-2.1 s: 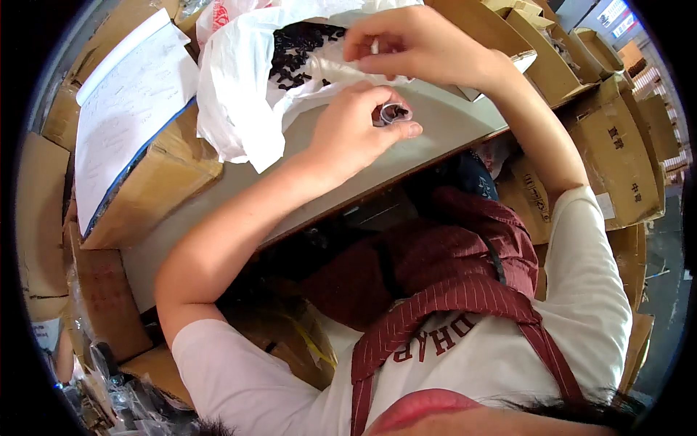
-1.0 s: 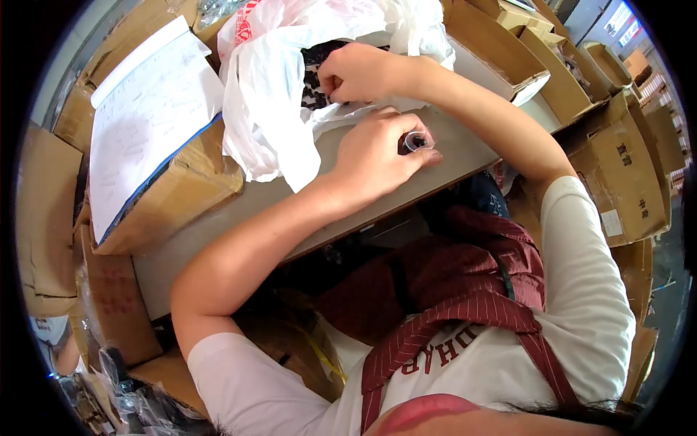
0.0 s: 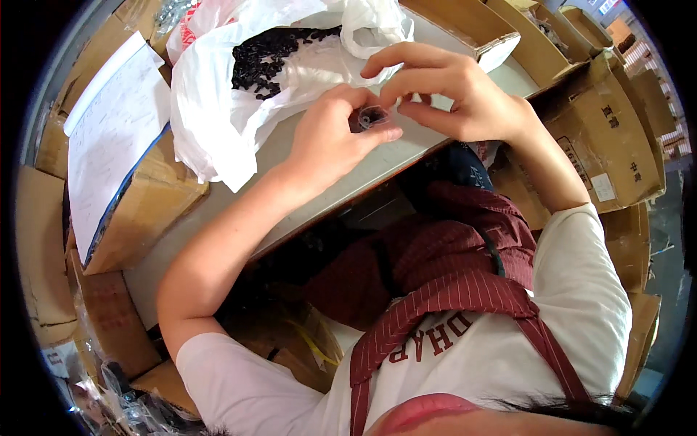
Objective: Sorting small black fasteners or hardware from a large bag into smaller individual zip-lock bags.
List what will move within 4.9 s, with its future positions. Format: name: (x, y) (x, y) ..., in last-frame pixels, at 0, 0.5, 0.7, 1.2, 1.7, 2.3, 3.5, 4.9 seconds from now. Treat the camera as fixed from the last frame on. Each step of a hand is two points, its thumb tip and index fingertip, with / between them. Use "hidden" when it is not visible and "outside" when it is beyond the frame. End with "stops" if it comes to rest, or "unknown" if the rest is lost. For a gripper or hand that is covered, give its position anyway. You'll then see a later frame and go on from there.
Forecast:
small clear zip-lock bag: (371, 117) (382, 106) (382, 116) (387, 135) (384, 129) (390, 144) (385, 138) (381, 141)
left hand: (397, 133)/(377, 118) (377, 104)/(371, 92) (370, 99)/(372, 101) (366, 114)/(367, 120) (368, 108)/(367, 115) (375, 120)/(370, 128) (370, 120)/(364, 126) (403, 170)/(375, 133)
right hand: (405, 109)/(394, 103) (398, 90)/(397, 83) (394, 96)/(391, 86) (388, 119)/(389, 122) (405, 111)/(407, 117) (393, 130)/(391, 123) (413, 130)/(411, 122) (386, 147)/(371, 113)

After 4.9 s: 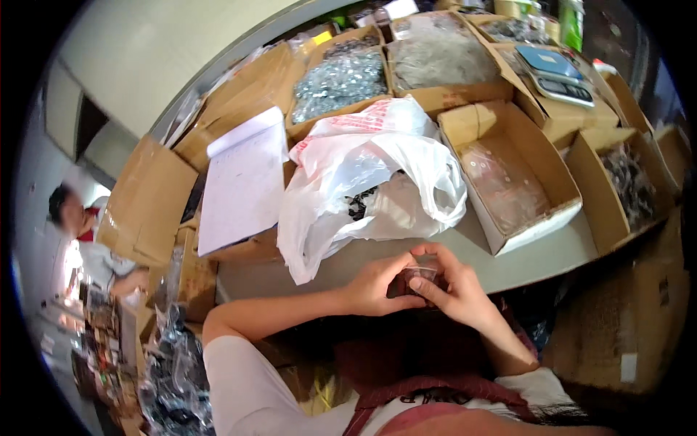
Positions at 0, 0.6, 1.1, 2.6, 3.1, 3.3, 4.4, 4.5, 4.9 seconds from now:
small clear zip-lock bag: (415, 279) (423, 280) (421, 283) (425, 281) (424, 275) (422, 272) (359, 251) (356, 254) (356, 270)
left hand: (422, 305)/(417, 270) (417, 300)/(419, 273) (420, 298)/(422, 271) (422, 294)/(424, 268) (420, 292)/(420, 268) (424, 290)/(421, 272) (353, 267)/(355, 262) (356, 271)/(357, 269) (348, 278)/(350, 280)
right hand: (413, 286)/(417, 256) (417, 287)/(413, 247) (416, 293)/(408, 255) (415, 286)/(408, 256) (416, 282)/(406, 254) (434, 284)/(414, 262) (364, 265)/(345, 244) (366, 268)/(346, 249) (360, 266)/(348, 259)

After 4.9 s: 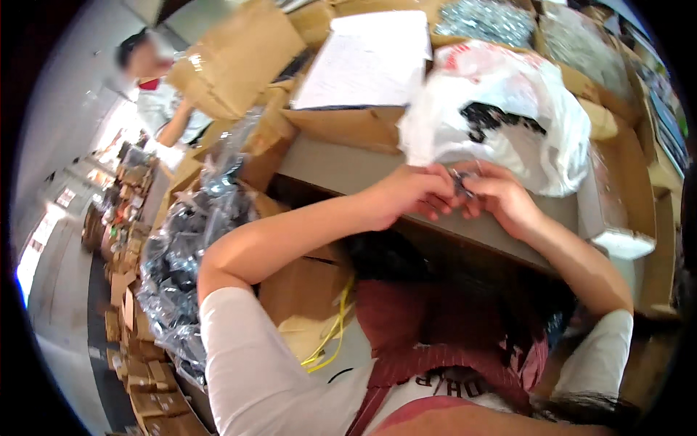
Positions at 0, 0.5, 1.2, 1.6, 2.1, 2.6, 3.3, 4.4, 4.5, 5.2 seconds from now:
small clear zip-lock bag: (462, 184) (456, 187) (465, 169) (455, 170) (438, 181) (456, 175) (458, 182) hidden hidden hidden
left hand: (453, 188)/(451, 192) (446, 187)/(441, 188) (443, 180)/(448, 170) (451, 182)/(452, 169) (435, 184)/(448, 173) (448, 186)/(450, 171) (451, 183)/(454, 173) (440, 194)/(448, 189) (440, 196)/(447, 190) (448, 218)/(453, 222)
right hand: (470, 182)/(454, 172) (463, 202)/(442, 174) (477, 177)/(460, 145) (473, 174)/(460, 149) (478, 175)/(459, 153) (469, 195)/(456, 161) (466, 189)/(455, 154) unknown

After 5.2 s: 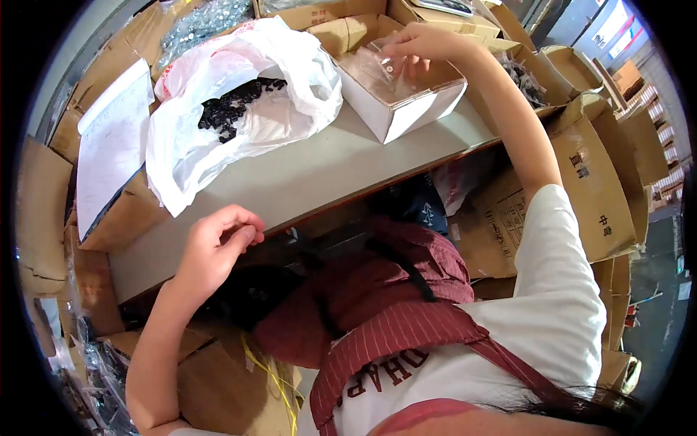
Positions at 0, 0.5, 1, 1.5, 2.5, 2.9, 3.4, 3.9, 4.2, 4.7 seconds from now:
small clear zip-lock bag: (383, 59) (361, 50) (261, 185) (227, 199) (232, 208) (188, 180) (211, 186) (230, 189) (255, 202) (252, 230)
small clear zip-lock bag: (389, 65) (369, 60) (303, 214) (275, 205) (280, 192) (295, 189) (351, 111) hidden hidden hidden
left hand: (250, 231)/(258, 230) (251, 224)/(258, 213) (260, 212)/(257, 188) (228, 205)/(222, 210) (222, 185)/(231, 225) (174, 169)/(199, 197) (201, 181)/(220, 188) (220, 200)/(227, 197) (252, 230)/(245, 220) (239, 225)/(238, 210)
right hand: (387, 52)/(393, 62) (361, 39)/(352, 35) (276, 206)/(252, 172) (299, 203)/(288, 198) (287, 187)/(282, 187) (308, 181)/(301, 181) (364, 107)/(356, 109) (395, 50)/(388, 35) (273, 223)/(250, 193) (219, 121)/(201, 126)

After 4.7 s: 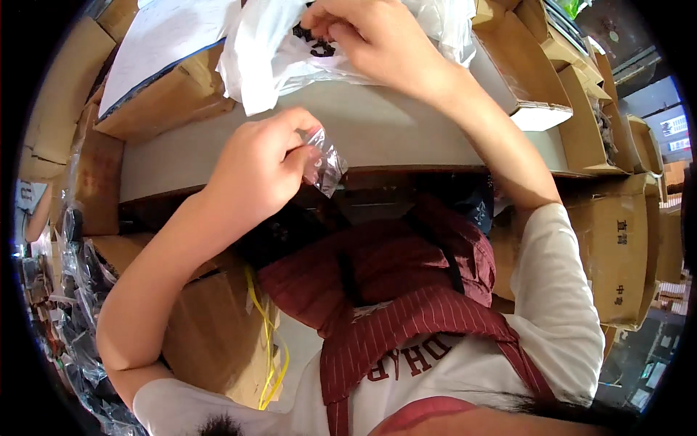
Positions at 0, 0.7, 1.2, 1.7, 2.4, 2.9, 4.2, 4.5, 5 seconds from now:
small clear zip-lock bag: (323, 161) (319, 166) (333, 174) (317, 162) (318, 134) (318, 138) stops
small black fastener: hidden hidden hidden hidden hidden hidden (347, 51) (309, 130) hidden
left hand: (311, 150)/(316, 132) (307, 147)/(326, 137) (325, 145)/(309, 145) (329, 150)/(312, 145) (328, 149)/(318, 114) (321, 154)/(319, 128) (323, 154)/(319, 134) (327, 154)/(318, 126) (324, 154)/(323, 132)
right hand: (334, 29)/(310, 25) (387, 41)/(370, 32) (390, 49)/(385, 42) (392, 61)/(390, 56) (343, 108)/(322, 96) (387, 49)/(389, 47) (359, 49)/(349, 40) (333, 122)/(318, 113) (395, 47)/(390, 42)

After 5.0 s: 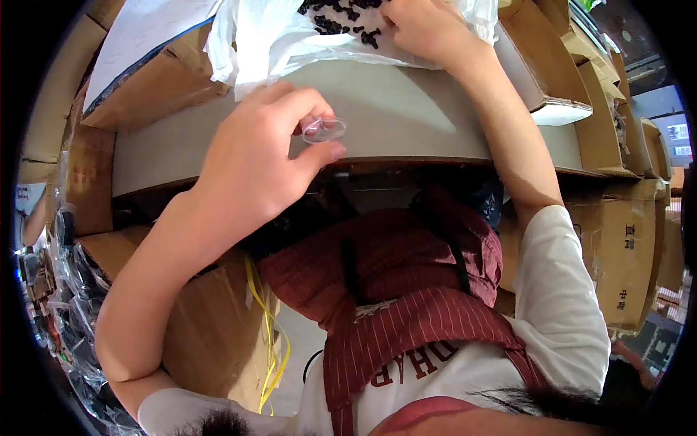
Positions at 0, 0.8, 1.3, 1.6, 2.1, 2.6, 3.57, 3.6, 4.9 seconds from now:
small clear zip-lock bag: (323, 131) (327, 137) (326, 129) (318, 125) (321, 125) (320, 123) (442, 57) (453, 57) (576, 178)
small black fastener: hidden hidden (335, 43) (322, 126) hidden hidden hidden hidden hidden
left hand: (328, 144)/(327, 120) (331, 152)/(328, 131) (330, 144)/(325, 119) (324, 141)/(318, 113) (326, 141)/(325, 115) (324, 141)/(317, 111) (436, 31)/(418, 29) (453, 26)/(436, 24) (569, 149)/(570, 148)
right hand: (407, 28)/(401, 23) (402, 28)/(404, 29) (356, 46)/(334, 34) (337, 91)/(312, 89) (381, 38)/(385, 32) (345, 104)/(319, 94) (462, 35)/(462, 25) (479, 30)/(477, 18) (593, 154)/(584, 135)

